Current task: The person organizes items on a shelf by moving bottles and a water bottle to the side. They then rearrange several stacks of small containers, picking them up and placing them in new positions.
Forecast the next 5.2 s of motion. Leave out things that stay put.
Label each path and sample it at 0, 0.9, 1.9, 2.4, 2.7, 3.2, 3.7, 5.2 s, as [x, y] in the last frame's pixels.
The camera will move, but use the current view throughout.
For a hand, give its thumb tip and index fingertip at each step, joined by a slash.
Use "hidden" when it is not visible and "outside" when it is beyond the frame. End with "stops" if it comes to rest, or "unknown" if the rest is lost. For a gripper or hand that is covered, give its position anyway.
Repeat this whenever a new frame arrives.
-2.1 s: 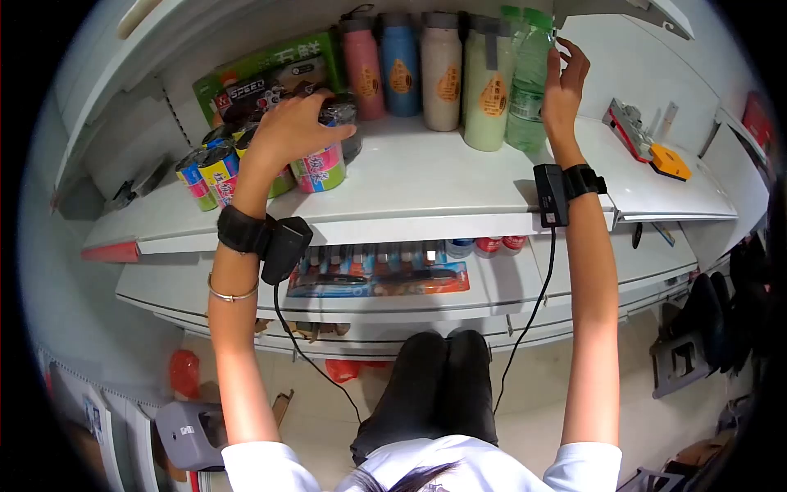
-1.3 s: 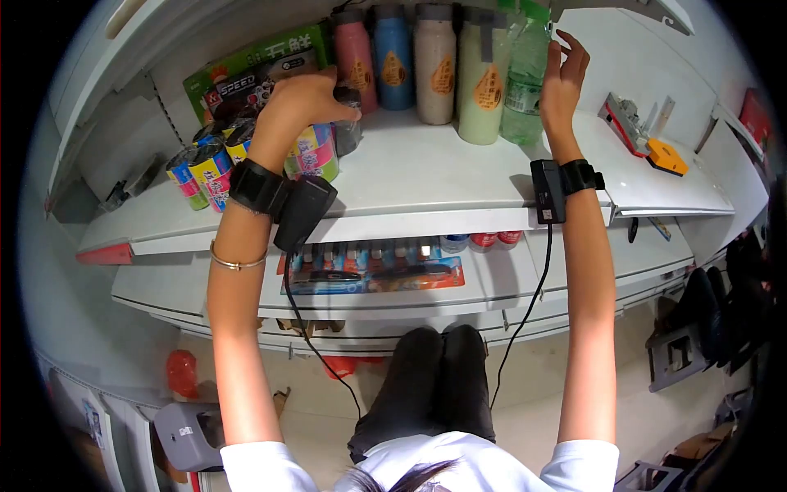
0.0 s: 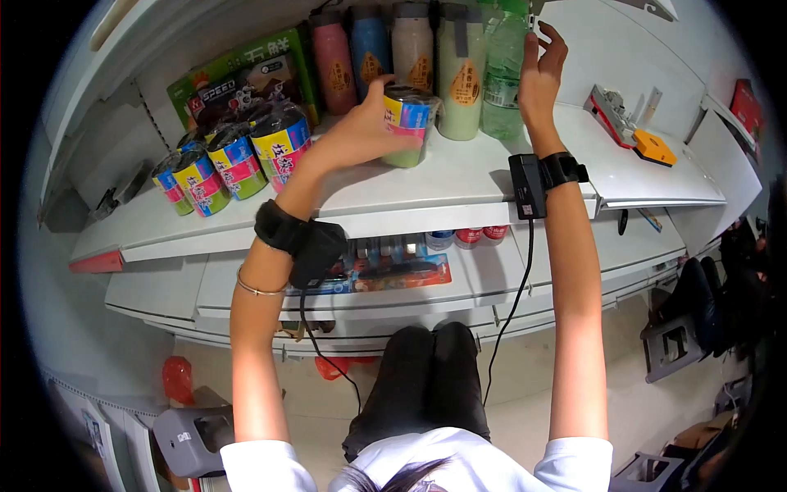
garbage bag roll with colorful label: [407, 125] [321, 130] [301, 131] [301, 130] [298, 129] stops
left hand: [425, 141]/[389, 88] [329, 131]/[298, 111] [307, 129]/[299, 80] [315, 127]/[297, 78] [347, 89]/[315, 52] [456, 71]/[463, 18] [465, 63]/[473, 17] [464, 84]/[464, 36]
right hand: [531, 38]/[542, 27] [531, 36]/[546, 26] [528, 39]/[539, 28] [525, 39]/[539, 27] [504, 40]/[536, 25] [552, 16]/[560, 12] [536, 15]/[522, 26] [517, 37]/[505, 33]

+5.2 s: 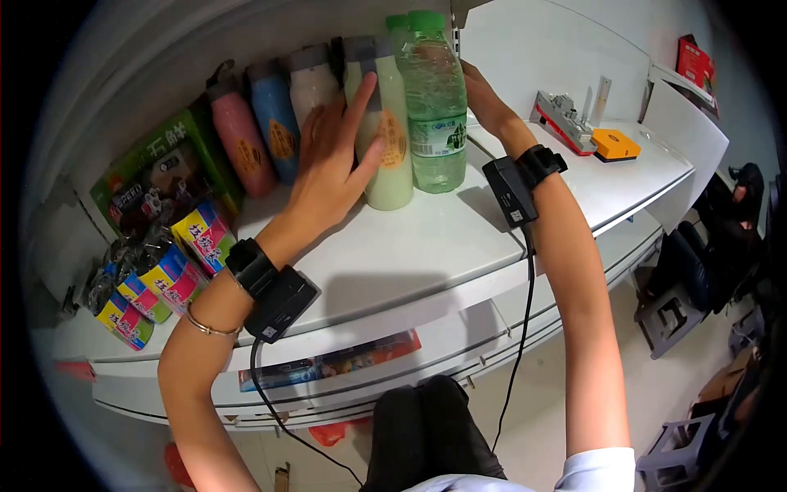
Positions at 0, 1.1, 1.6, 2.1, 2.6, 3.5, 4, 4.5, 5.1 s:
clear water bottle with green cap: [435, 111] [435, 111] [435, 111] [435, 111] [435, 111] [443, 112] [468, 92] stops
clear water bottle with green cap: hidden hidden [465, 79] [466, 78] [457, 75] [448, 82] [439, 89] stops
right hand: [441, 62]/[427, 59] [443, 67]/[435, 65] [456, 60]/[465, 69] [447, 121]/[462, 114] [442, 114]/[456, 110] [420, 43]/[414, 35] [455, 46]/[481, 40] [454, 77]/[489, 74] [460, 73]/[486, 51]

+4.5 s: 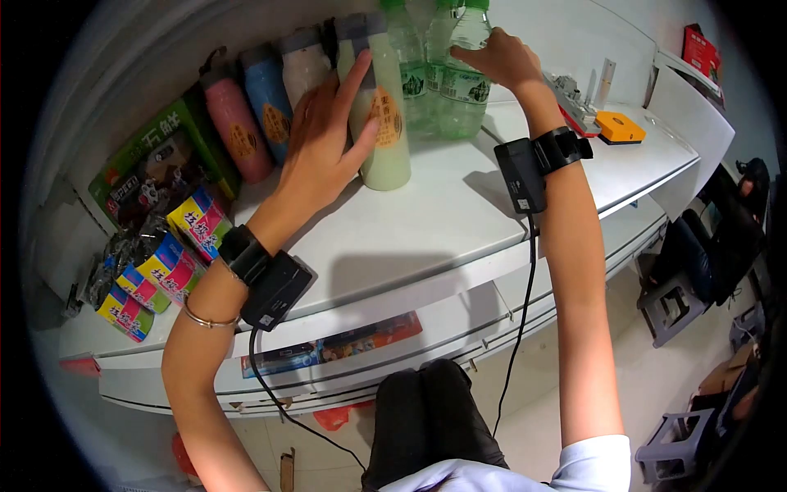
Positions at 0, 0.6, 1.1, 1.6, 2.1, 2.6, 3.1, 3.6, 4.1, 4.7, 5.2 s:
clear water bottle with green cap: [466, 71] [467, 74] [443, 84] stops
clear water bottle with green cap: [408, 66] [408, 66] [408, 66] [414, 87] [413, 90] [401, 94] [448, 91] [494, 87] [485, 86] [484, 79] [484, 79]
pale green tumbler with gray lid: [378, 105] [378, 105] [378, 105] [378, 105] [378, 105] [378, 105] [378, 105] [378, 105] [378, 105] [377, 109] [415, 84]
right hand: [452, 56]/[489, 52] [457, 51]/[485, 30] [407, 57]/[391, 22] [389, 57]/[381, 31] [397, 45]/[393, 14] [411, 45]/outside [424, 25]/[452, 4] [488, 19]/[500, 4] outside [356, 78]/[384, 44] [390, 63]/[433, 36]

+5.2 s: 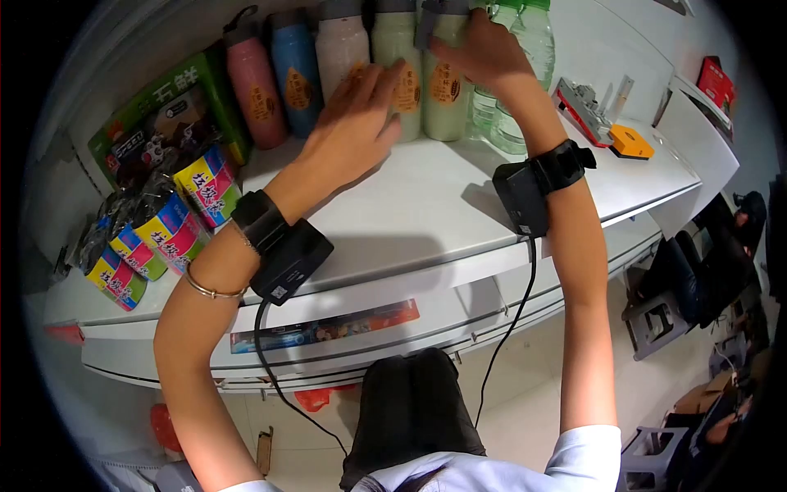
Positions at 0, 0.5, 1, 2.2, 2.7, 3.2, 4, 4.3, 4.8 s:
pale green tumbler with gray lid: [446, 71] [443, 55] [439, 51] [436, 58] [439, 60] [440, 59] [443, 60] [441, 61] [427, 54]
left hand: [392, 118]/[402, 66] [391, 119]/[404, 67] [392, 118]/[406, 65] [393, 120]/[415, 70] [393, 123]/[414, 73] [392, 120]/[409, 78] [394, 123]/[407, 82] [391, 123]/[406, 85] [395, 124]/[393, 109]
right hand: [429, 47]/[472, 27] [438, 90]/[464, 47] [426, 97]/[448, 87] [435, 99]/[445, 111] [422, 100]/[459, 84] [433, 93]/[459, 84] [433, 108]/[435, 104] [434, 105]/[437, 100] [394, 76]/[430, 54]

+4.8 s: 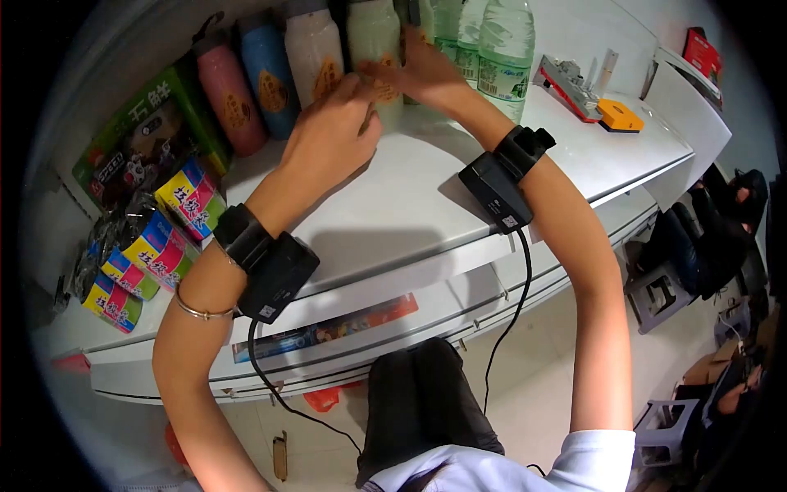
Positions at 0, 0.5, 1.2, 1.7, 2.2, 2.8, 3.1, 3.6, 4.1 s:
pale green tumbler with gray lid: [375, 59] [421, 63] [436, 60] stops
pale green tumbler with gray lid: hidden [362, 52] [362, 52] [362, 52] [361, 55] [362, 53] [375, 55] [384, 66] [382, 66]
beige tumbler with gray lid: [315, 59] [315, 59] [315, 59] [304, 80] [316, 82] [320, 80] stops
left hand: [371, 116]/[368, 101] [403, 146]/[422, 109] [413, 127]/[432, 93] [352, 68]/[344, 23] [347, 71]/[304, 14] [346, 70]/[308, 12] [348, 70]/[309, 12] [350, 84]/[348, 56] [356, 101]/[347, 84]
right hand: [366, 67]/[403, 41] [411, 65]/[453, 24] [414, 26]/[431, 15] [373, 101]/[374, 67] [364, 124]/[353, 74] [360, 119]/[352, 79] [374, 118]/[363, 92] [431, 44]/[423, 35] [388, 64]/[406, 41]

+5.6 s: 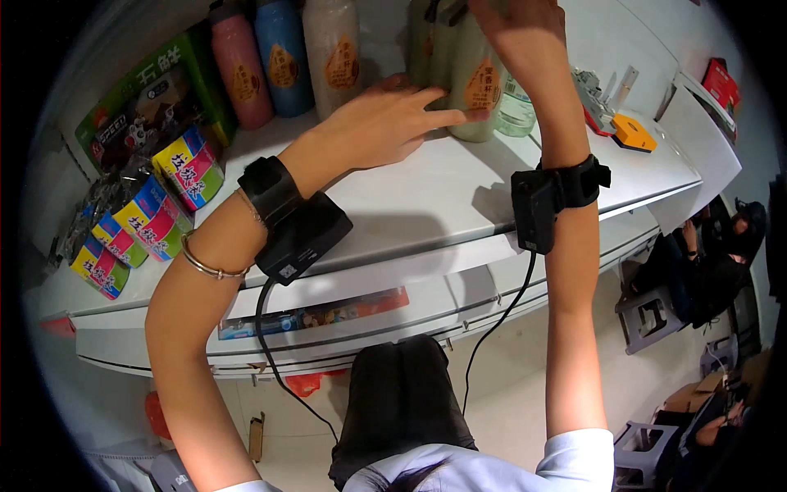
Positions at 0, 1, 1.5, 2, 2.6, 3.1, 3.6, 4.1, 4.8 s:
clear water bottle with green cap: [516, 86] [525, 69] stops
beige tumbler with gray lid: [334, 58] [334, 58] [334, 58] [334, 58] [334, 58] [334, 58] [334, 58] [334, 51] [370, 50]
left hand: [419, 128]/[472, 116] [399, 115]/[484, 110] [413, 120]/[489, 112] [415, 119]/[490, 111] [414, 117]/[489, 111] [399, 117]/[487, 111] [379, 44]/outside [358, 50]/[307, 27] [381, 87]/[347, 36]
right hand: outside outside outside outside outside outside outside outside [375, 106]/[360, 85]

